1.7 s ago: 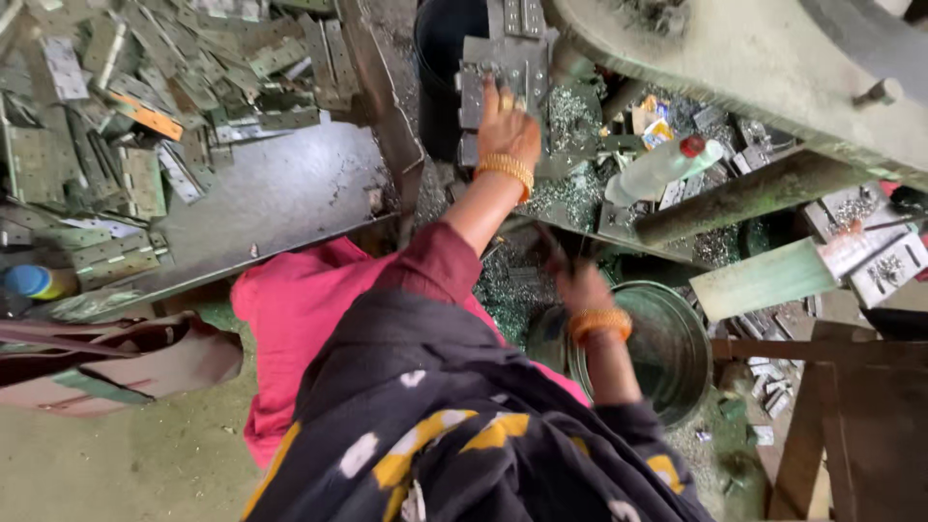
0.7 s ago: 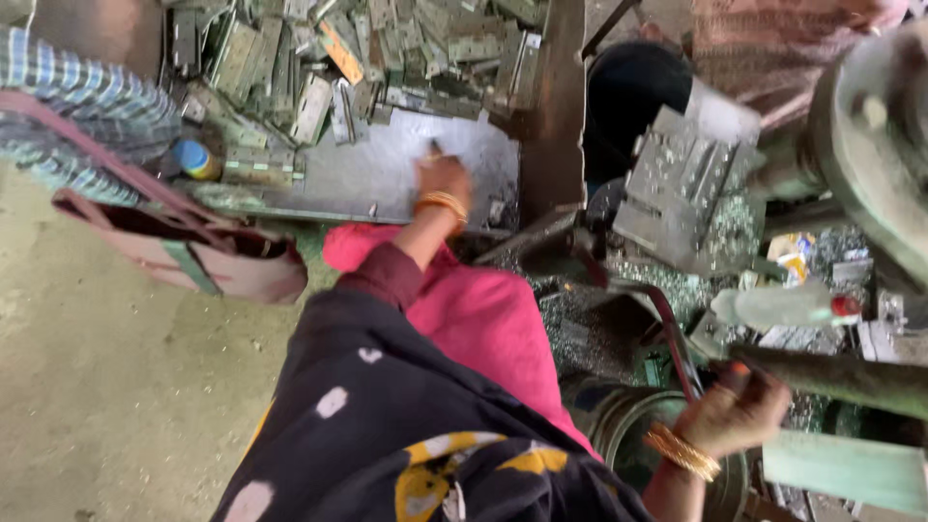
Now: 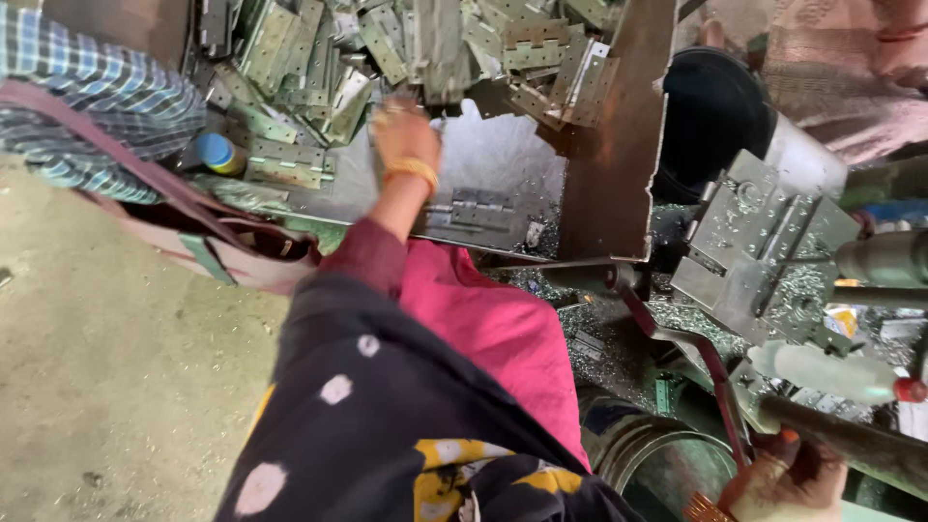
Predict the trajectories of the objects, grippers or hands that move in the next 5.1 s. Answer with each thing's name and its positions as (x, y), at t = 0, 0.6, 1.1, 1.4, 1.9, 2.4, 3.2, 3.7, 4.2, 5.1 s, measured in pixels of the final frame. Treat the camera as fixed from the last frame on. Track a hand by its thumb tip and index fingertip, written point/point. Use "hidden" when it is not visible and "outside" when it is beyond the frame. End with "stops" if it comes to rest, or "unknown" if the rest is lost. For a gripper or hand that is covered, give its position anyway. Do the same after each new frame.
bent metal press lever: (699, 342) (700, 329) (704, 334) (700, 329) (706, 334) (690, 348) (674, 343) (651, 337) (660, 329) (682, 349)
steel hinge: hidden hidden (481, 210) (481, 210) (494, 206) (548, 246) (785, 198) (797, 194) (835, 171) (822, 138)
left hand: (425, 125)/(402, 98) (439, 186)/(436, 181) (465, 171)/(469, 156) (404, 167)/(404, 128) (484, 199)/(490, 193) (528, 213)/(528, 203) (721, 255)/(706, 251) (715, 270)/(712, 253) (731, 245)/(737, 227) (751, 282)/(770, 274)
right hand: (795, 436)/(797, 428) (779, 408)/(782, 408) (769, 418)/(772, 417) (770, 415)/(772, 409) (759, 402)/(764, 407) (704, 397)/(738, 400) (657, 373)/(668, 373) (647, 380)/(648, 379) (639, 375)/(645, 383) (676, 375)/(692, 359)

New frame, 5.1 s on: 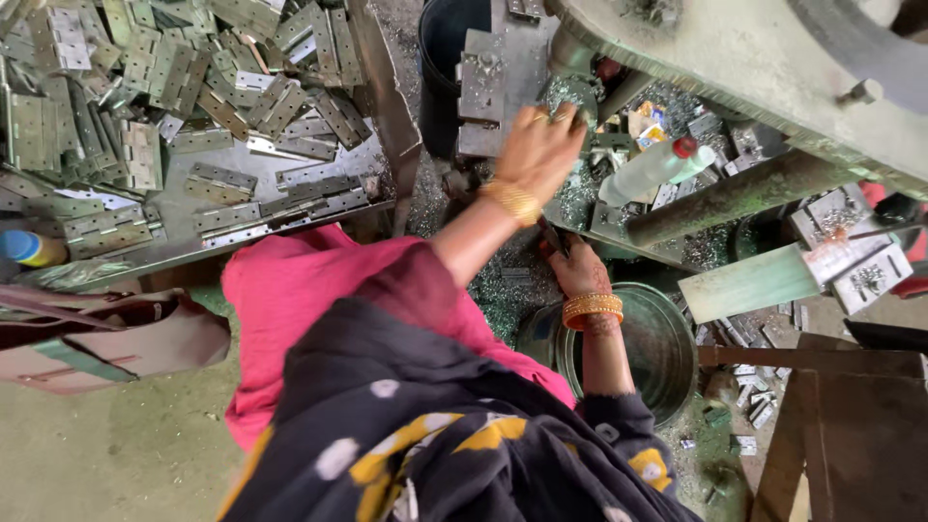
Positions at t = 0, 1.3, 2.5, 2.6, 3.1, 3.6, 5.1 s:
steel hinge: (571, 99) (522, 96) hidden hidden hidden hidden hidden
steel hinge: (309, 174) (309, 174) (326, 182) (330, 189) (508, 155) (543, 83) (535, 50)
left hand: (554, 143)/(565, 130) (533, 138)/(522, 143) (327, 186)/(319, 165) (322, 186)/(323, 187) (514, 145)/(493, 130) (540, 160)/(531, 160) (540, 112)/(534, 105)
right hand: (549, 248)/(560, 230) (556, 279)/(554, 279) (548, 283)/(561, 287) (551, 284)/(562, 289) (542, 278)/(553, 280) (567, 261)/(584, 265) (550, 278)/(553, 275)

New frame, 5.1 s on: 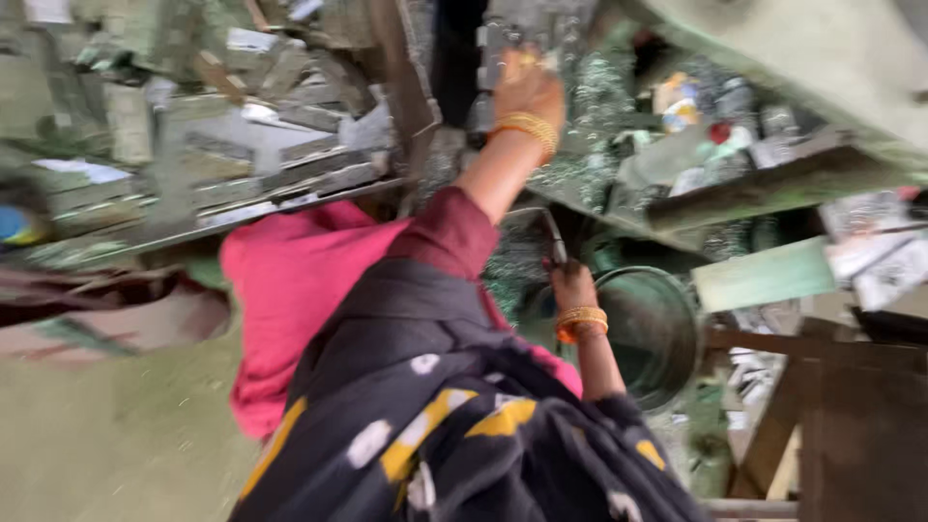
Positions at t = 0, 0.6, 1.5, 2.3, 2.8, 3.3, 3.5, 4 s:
bent metal press lever: (547, 213) (565, 229) (563, 223) (545, 221) (557, 222) (570, 230) (558, 228) (573, 222)
steel hinge: hidden (569, 100) (563, 99) (552, 75) (549, 62) hidden hidden hidden
steel hinge: hidden hidden hidden hidden hidden hidden (314, 171) (345, 175)
left hand: (553, 98)/(547, 91) (584, 124)/(577, 119) (555, 145)/(553, 149) (544, 123)/(536, 129) (556, 115)/(549, 107) (551, 114)/(542, 89) (379, 166)/(378, 147) (340, 159)/(340, 156)
right hand: (555, 271)/(558, 268) (566, 256)/(567, 251) (570, 261)/(574, 258) (566, 264)/(568, 263) (562, 269)/(568, 273) (568, 280)/(564, 273) (570, 276)/(579, 287) (588, 274)/(607, 274)

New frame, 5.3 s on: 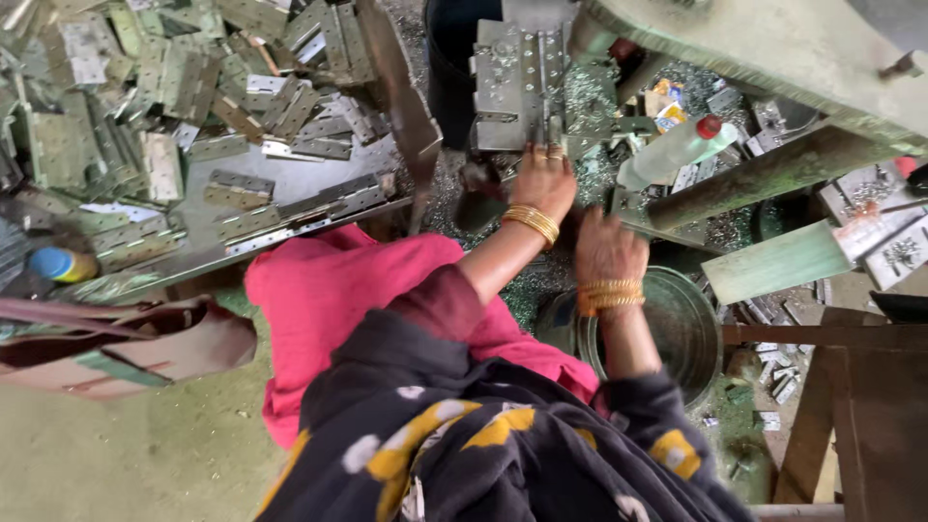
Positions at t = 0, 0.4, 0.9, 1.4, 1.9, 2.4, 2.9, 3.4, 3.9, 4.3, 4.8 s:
bent metal press lever: (580, 212) (548, 226) (548, 226) (552, 228) (541, 205) (560, 214) (560, 226) (546, 225) (555, 226) stops
steel hinge: (544, 123) (540, 56) (541, 55) (542, 36) (523, 11) hidden hidden hidden hidden hidden hidden
steel hinge: hidden hidden hidden hidden hidden (543, 102) (541, 103) (541, 86) (543, 76) (537, 58) hidden
left hand: (562, 170)/(560, 159) (541, 135)/(536, 144) (540, 126)/(535, 130) (539, 119)/(534, 116) (529, 144)/(520, 115) (548, 138)/(540, 140) (548, 142)/(537, 138) (545, 137)/(536, 139) (538, 122)/(536, 115) (540, 108)/(536, 96) (343, 148)/(337, 126)
right hand: (589, 224)/(598, 211) (560, 274)/(577, 269) (556, 267)/(574, 268) (558, 269)/(574, 269) (577, 247)/(582, 246) (580, 231)/(590, 232) (568, 273)/(582, 262) (561, 273)/(580, 270) (561, 275)/(579, 270) (556, 278)/(577, 277) (565, 289)/(580, 286)

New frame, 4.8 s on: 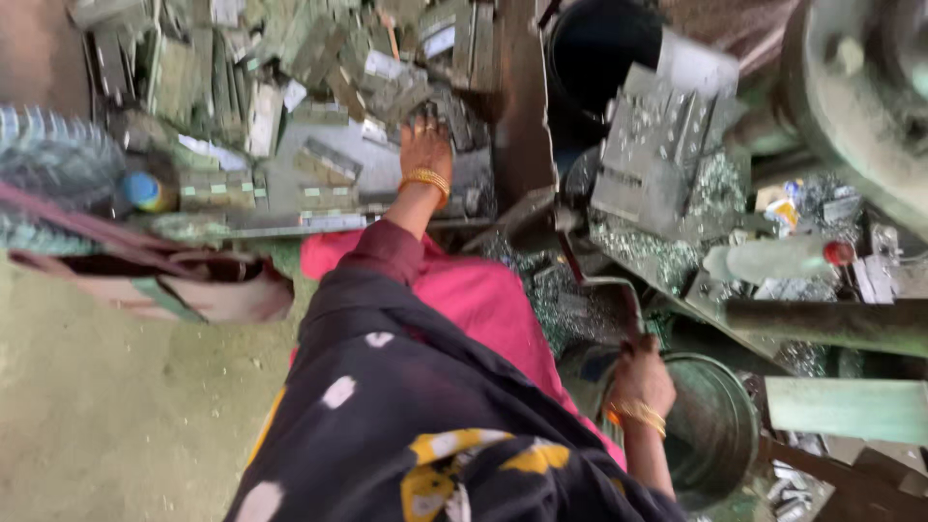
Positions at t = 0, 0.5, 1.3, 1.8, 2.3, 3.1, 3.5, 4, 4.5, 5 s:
bent metal press lever: (628, 284) (633, 281) (623, 269) (644, 266) (635, 268) (631, 261) (626, 258) (654, 281) (646, 269) (638, 282)
steel hinge: (432, 119) (428, 158) (626, 198) (684, 131) (686, 118) (687, 99) (692, 68) (692, 68) (692, 68) hidden
steel hinge: hidden hidden hidden hidden hidden hidden hidden (664, 174) (661, 155) (672, 147)
left hand: (441, 137)/(441, 113) (427, 170)/(421, 163) (605, 188)/(596, 172) (653, 204)/(634, 210) (645, 204)/(637, 198) (654, 172)/(640, 164) (644, 189)/(640, 163) (684, 204)/(673, 201) (657, 198)/(645, 194) (658, 188)/(648, 189)
right hand: (623, 344)/(637, 346) (631, 342)/(649, 344) (621, 329)/(639, 324) (663, 303)/(668, 311) (627, 327)/(643, 324) (627, 325)/(643, 325) (650, 315)/(656, 315) (670, 296)/(673, 304) (648, 312)/(667, 309) (633, 326)/(650, 330)

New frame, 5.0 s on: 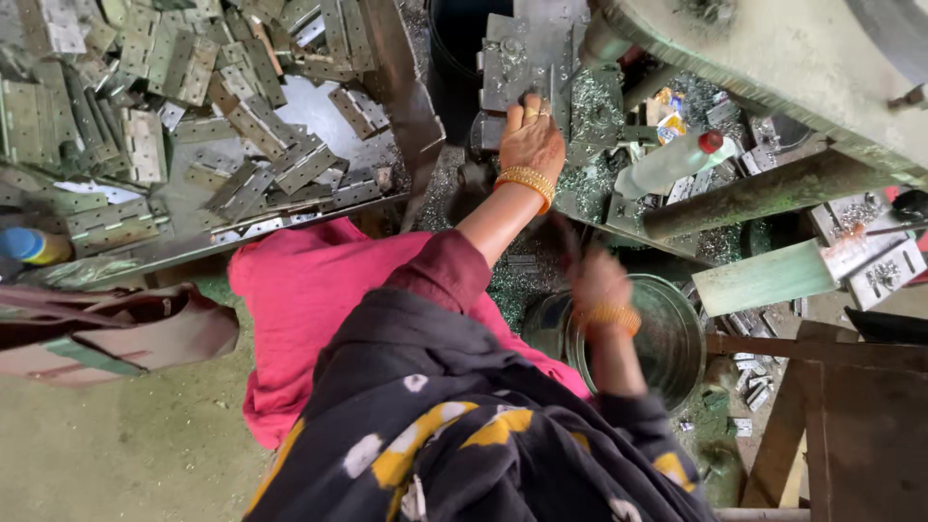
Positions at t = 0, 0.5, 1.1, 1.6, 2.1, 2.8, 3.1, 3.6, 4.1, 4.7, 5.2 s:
steel hinge: (548, 87) (546, 68) hidden hidden hidden hidden hidden hidden hidden hidden hidden
steel hinge: hidden hidden hidden (313, 185) (421, 192) (555, 46) (557, 60) (550, 27) (551, 15) (541, 14) (541, 14)
steel hinge: hidden hidden hidden hidden hidden hidden hidden hidden hidden (581, 95) (542, 101)
left hand: (547, 129)/(541, 133) (546, 122)/(535, 123) (509, 137)/(505, 113) (311, 186)/(306, 181) (390, 181)/(398, 169) (547, 128)/(540, 137) (544, 146)/(540, 146) (541, 121)/(535, 121) (550, 103)/(545, 99) (572, 140)/(571, 134) (550, 152)/(538, 156)
right hand: (567, 265)/(583, 265) (563, 275)/(579, 274) (565, 286)/(577, 296) (563, 279)/(582, 278) (568, 279)/(583, 272) (573, 264)/(590, 253) (572, 266)/(591, 272) (570, 267)/(585, 274) (560, 273)/(578, 276) (584, 233)/(594, 237) (572, 254)/(593, 246)

